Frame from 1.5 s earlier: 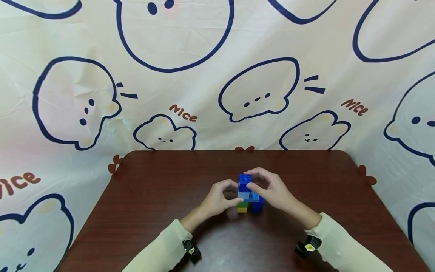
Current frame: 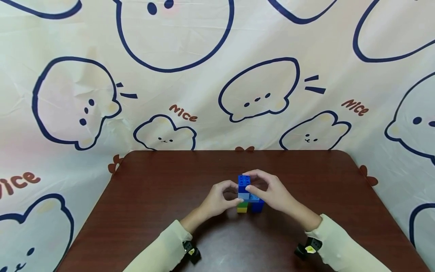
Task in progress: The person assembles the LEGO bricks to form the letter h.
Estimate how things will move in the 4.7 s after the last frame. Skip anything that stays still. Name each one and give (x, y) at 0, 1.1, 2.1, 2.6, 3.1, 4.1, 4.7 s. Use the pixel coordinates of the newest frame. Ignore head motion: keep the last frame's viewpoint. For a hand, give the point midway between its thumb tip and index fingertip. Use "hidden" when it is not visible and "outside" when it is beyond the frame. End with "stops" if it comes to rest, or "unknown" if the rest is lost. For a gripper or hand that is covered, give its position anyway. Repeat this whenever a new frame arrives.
multicolored LEGO brick assembly: (248, 196) (248, 196) (248, 194) (247, 188) (246, 186) stops
left hand: (238, 196) (237, 196) (238, 193) (236, 185) (234, 182) (234, 186) (233, 183)
right hand: (240, 182) (251, 194) (250, 192) (250, 186) stops

